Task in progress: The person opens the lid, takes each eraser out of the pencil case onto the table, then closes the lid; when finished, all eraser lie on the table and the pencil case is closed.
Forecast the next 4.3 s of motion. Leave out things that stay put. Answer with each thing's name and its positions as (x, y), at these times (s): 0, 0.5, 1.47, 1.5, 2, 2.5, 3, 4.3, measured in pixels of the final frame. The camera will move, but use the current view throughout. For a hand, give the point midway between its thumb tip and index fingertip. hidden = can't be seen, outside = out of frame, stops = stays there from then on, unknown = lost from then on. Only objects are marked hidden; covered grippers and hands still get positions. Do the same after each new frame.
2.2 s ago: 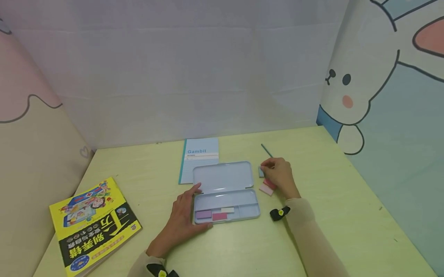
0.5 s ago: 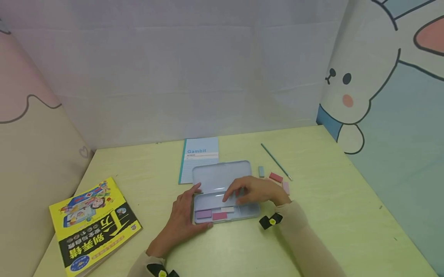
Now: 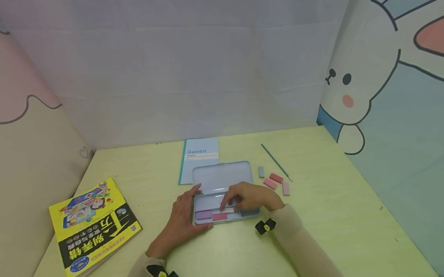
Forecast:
white eraser: (228, 210) (228, 210) (232, 205) (232, 204) (240, 205) (261, 188) (259, 181) (257, 179)
right hand: (228, 209) (226, 211) (230, 208) (230, 208) (236, 201) (255, 180) (258, 175) (255, 172)

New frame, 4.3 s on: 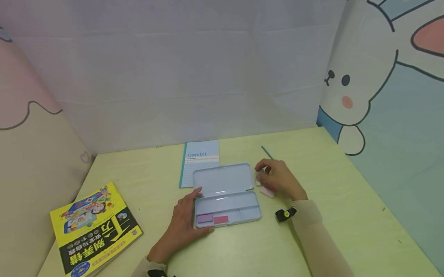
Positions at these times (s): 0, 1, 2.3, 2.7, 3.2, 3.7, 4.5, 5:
dark pink eraser: (221, 219) (221, 219) (221, 219) (219, 220) (218, 220) (217, 220) (228, 205) (246, 185)
right hand: (256, 174) (235, 192) (219, 216) (217, 217) (215, 218) (214, 220) (222, 204) (240, 182)

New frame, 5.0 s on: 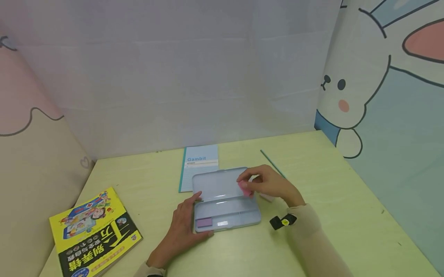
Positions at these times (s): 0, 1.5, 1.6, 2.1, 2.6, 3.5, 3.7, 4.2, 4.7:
dark pink eraser: (245, 188) (267, 172) (267, 172) (266, 174) (266, 174) hidden hidden (265, 174) (265, 174)
right hand: (240, 185) (265, 170) (265, 170) (265, 170) (265, 167) (248, 169) (240, 177) (223, 199) (215, 215)

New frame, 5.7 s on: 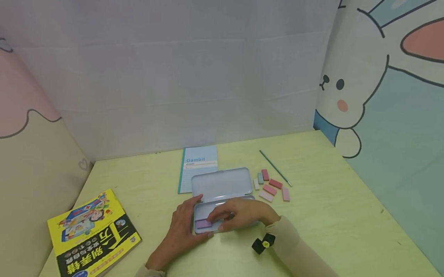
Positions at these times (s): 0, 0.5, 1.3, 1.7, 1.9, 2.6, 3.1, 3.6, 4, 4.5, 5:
purple eraser: (203, 224) (203, 225) (202, 226) (202, 226) (200, 225) (212, 204) (235, 178) (248, 172) (258, 166) (256, 171) (256, 173)
right hand: (212, 226) (212, 227) (208, 224) (205, 218) (201, 224) (212, 200) (235, 174) (247, 169) (258, 163) (259, 169) (256, 170)

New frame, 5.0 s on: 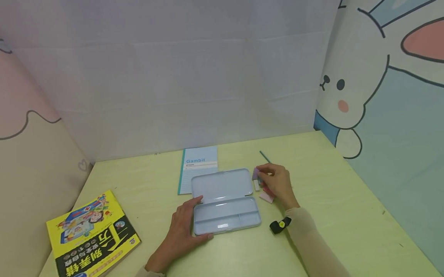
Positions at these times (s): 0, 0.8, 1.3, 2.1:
right hand: (257, 171) (258, 168) (261, 167) (264, 165)

